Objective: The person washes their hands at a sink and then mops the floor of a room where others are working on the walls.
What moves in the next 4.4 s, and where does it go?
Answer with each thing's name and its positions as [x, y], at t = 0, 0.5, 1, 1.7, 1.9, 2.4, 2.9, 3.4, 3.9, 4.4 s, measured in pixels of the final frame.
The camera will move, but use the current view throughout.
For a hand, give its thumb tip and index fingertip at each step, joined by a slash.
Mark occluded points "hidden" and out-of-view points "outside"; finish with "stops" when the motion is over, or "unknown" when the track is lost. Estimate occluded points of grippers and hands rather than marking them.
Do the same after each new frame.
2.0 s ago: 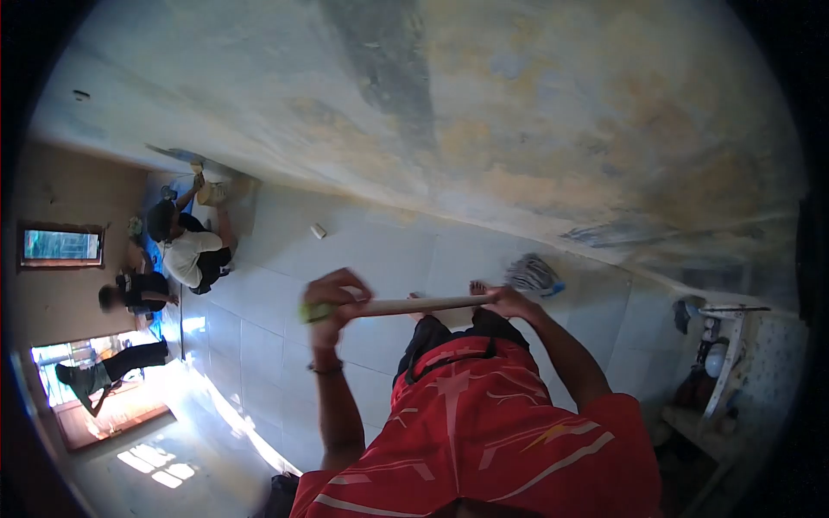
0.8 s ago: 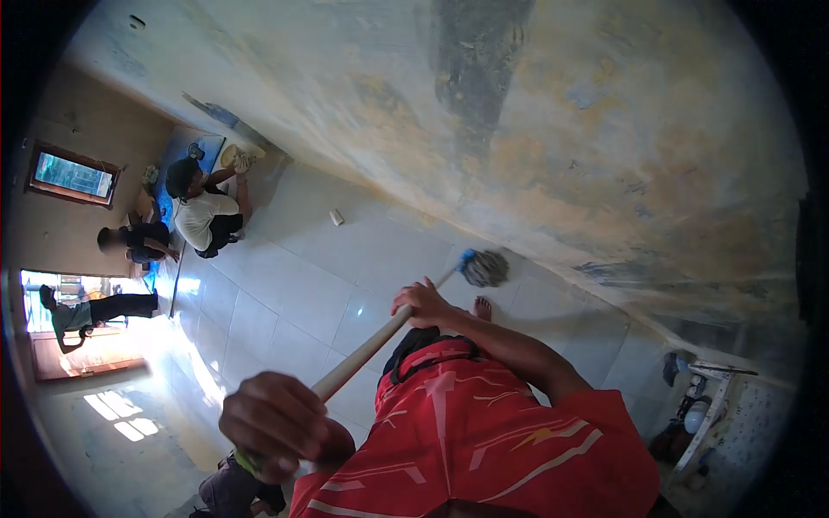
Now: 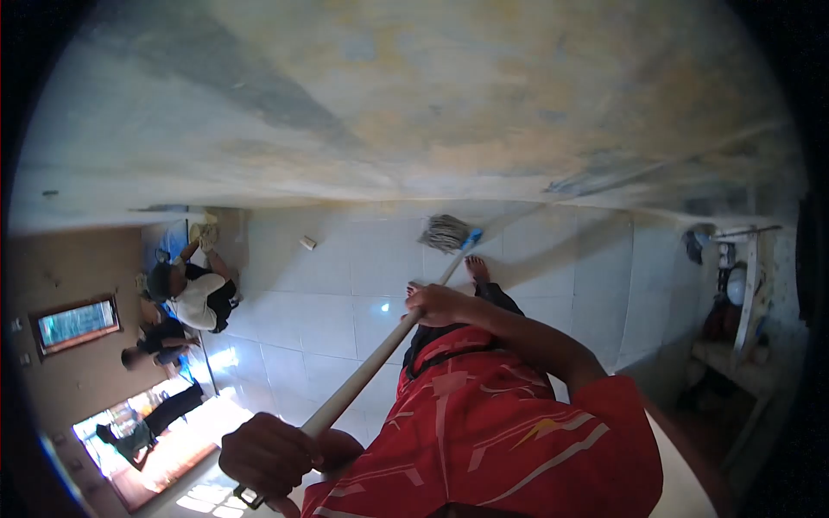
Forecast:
string mop with silver handle: [405, 325] [540, 286] [498, 312] [592, 384] [606, 389] [615, 431] [586, 350] [479, 285] [574, 356] [564, 365]
left hand: [296, 513]/[287, 490] [476, 314]/[474, 299] [463, 336]/[478, 318] [584, 364]/[586, 355] [595, 368]/[593, 359] [590, 407]/[586, 394] [550, 330]/[543, 319] [454, 279]/[447, 270] [548, 330]/[535, 322] [571, 349]/[565, 339]
right hand: [409, 320]/[417, 313] [534, 293]/[540, 281] [468, 339]/[495, 291] [526, 459]/[540, 460] [553, 478]/[568, 474] outside [673, 425]/[668, 421] [548, 306]/[542, 305] [650, 438]/[641, 445] [488, 458]/[507, 449]

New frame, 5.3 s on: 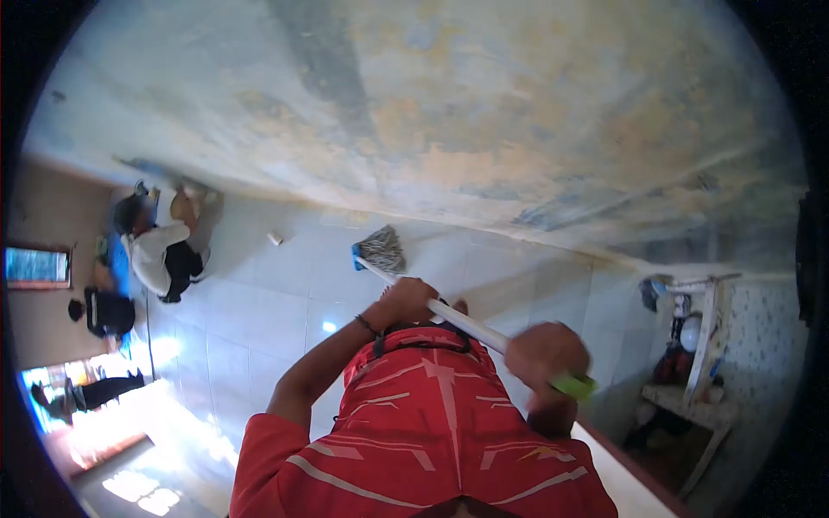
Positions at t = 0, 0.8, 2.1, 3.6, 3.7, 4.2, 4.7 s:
string mop with silver handle: [444, 311] [453, 296] [424, 291] [458, 340] [479, 346] [563, 390] [482, 317]
left hand: [432, 313]/[432, 305] [449, 292]/[453, 283] [413, 294]/[408, 287] [438, 337]/[440, 327] [459, 341]/[460, 333] [537, 382]/[536, 373] [459, 318]/[455, 309]
right hand: [494, 379]/[521, 371] [649, 392]/[635, 376] [592, 383]/[604, 371] [615, 466]/[626, 445] [625, 474]/[636, 454] outside [602, 389]/[607, 381]

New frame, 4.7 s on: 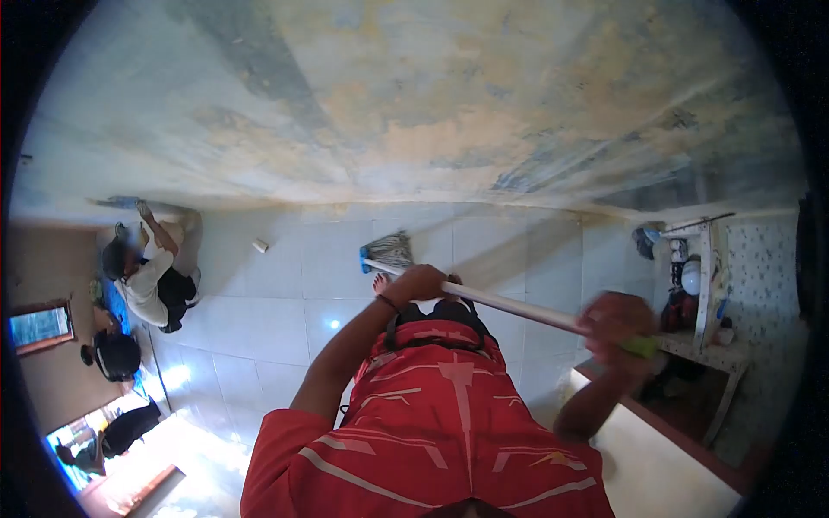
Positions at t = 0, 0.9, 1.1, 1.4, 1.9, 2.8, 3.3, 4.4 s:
string mop with silver handle: [464, 291] [452, 289] [475, 288] [520, 293] [475, 269] [444, 274] [543, 294] [324, 281]
left hand: [446, 295]/[441, 286] [437, 287]/[440, 283] [461, 288]/[462, 284] [508, 291]/[500, 287] [461, 280]/[460, 275] [428, 283]/[425, 277] [525, 292]/[519, 288] [345, 284]/[342, 282]
right hand: [596, 355]/[601, 345] [594, 368]/[602, 370] [623, 406]/[626, 400] [652, 448]/[639, 454] [626, 365]/[629, 359] [596, 295]/[598, 299] [646, 417]/[648, 414] [384, 276]/[395, 269]

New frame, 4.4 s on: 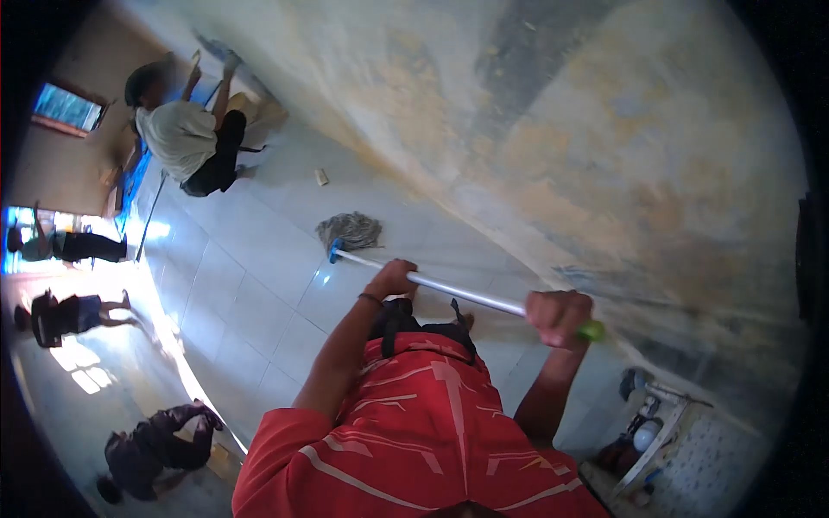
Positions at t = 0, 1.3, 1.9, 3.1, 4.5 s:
string mop with silver handle: [427, 281] [536, 346] [474, 295] [532, 381] [537, 446]
left hand: [416, 282]/[412, 277] [512, 338]/[515, 326] [461, 298]/[462, 286] [481, 352]/[478, 343] [497, 394]/[489, 385]
right hand: [554, 346]/[558, 342] [643, 462]/[647, 448] [639, 312]/[639, 299] outside outside

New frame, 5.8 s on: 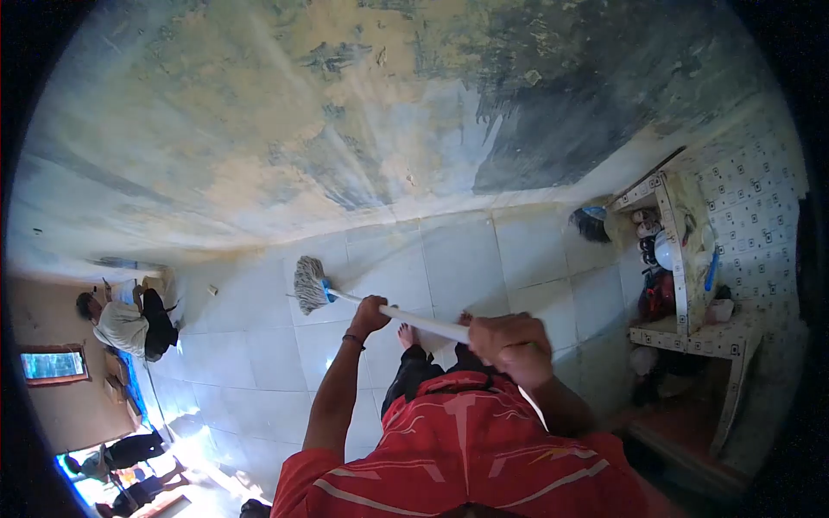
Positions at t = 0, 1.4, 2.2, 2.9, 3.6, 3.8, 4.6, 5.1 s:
string mop with silver handle: [396, 313] [400, 328] [522, 372] [449, 335] [371, 363] [392, 356] [567, 315] [532, 288]
left hand: [397, 308]/[384, 312] [389, 320]/[384, 313] [508, 354]/[505, 342] [441, 333]/[434, 324] [369, 354]/[364, 353] [388, 348]/[384, 346] [555, 316]/[548, 315] [521, 302]/[517, 301]
right hand: [505, 350]/[505, 364] [495, 361]/[488, 363] outside [619, 374]/[609, 369] [471, 413]/[434, 396] [514, 402]/[474, 387] [737, 367]/[730, 367] [716, 298]/[703, 300]

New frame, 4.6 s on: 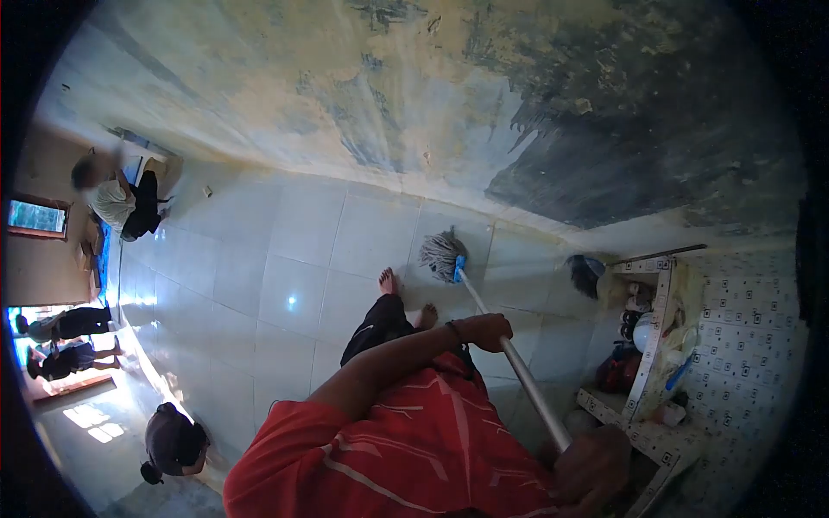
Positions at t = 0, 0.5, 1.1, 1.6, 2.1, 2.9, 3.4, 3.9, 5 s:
string mop with silver handle: [512, 354] [490, 310] [339, 233] [434, 216] [518, 208] [318, 284] [352, 253] [520, 210] [321, 298]
left hand: [505, 348]/[499, 343] [478, 319]/[475, 316] [337, 248]/[332, 245] [426, 225]/[413, 229] [505, 235]/[499, 231] [337, 276]/[328, 286] [374, 249]/[364, 256] [521, 237]/[511, 234] [339, 287]/[333, 296]
right hand: [650, 499]/[643, 495] [668, 415]/[653, 409] [412, 259]/[402, 243] [552, 245]/[543, 228] [683, 218]/[685, 225] [379, 315]/[362, 319] [461, 267]/[443, 271] [733, 258]/[728, 271] [390, 330]/[377, 331]

